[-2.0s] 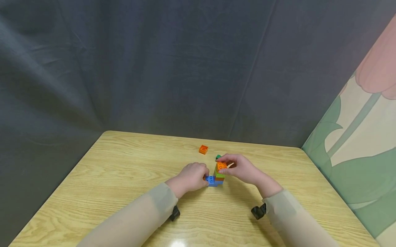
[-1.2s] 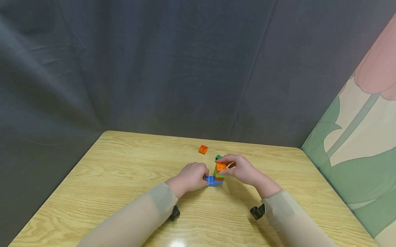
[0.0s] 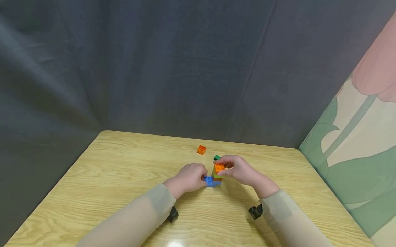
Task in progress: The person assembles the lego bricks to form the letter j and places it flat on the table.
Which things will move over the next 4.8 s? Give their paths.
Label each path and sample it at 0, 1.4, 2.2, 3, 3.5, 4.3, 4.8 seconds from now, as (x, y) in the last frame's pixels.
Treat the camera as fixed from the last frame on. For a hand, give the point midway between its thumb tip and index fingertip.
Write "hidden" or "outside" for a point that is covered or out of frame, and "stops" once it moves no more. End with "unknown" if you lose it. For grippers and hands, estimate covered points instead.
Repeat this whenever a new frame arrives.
orange square lego brick: (201, 150) (201, 150) (201, 150) (206, 158) (209, 154) (219, 149) (222, 161)
right hand: (220, 169) (218, 156) (207, 154) (209, 162) (213, 155) (222, 147) (224, 159)

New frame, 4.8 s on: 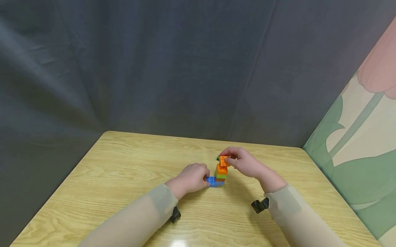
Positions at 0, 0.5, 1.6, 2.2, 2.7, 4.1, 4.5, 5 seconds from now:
right hand: (227, 159) (227, 160) (226, 162) (224, 162) (224, 162) (231, 152) (232, 157) (228, 160)

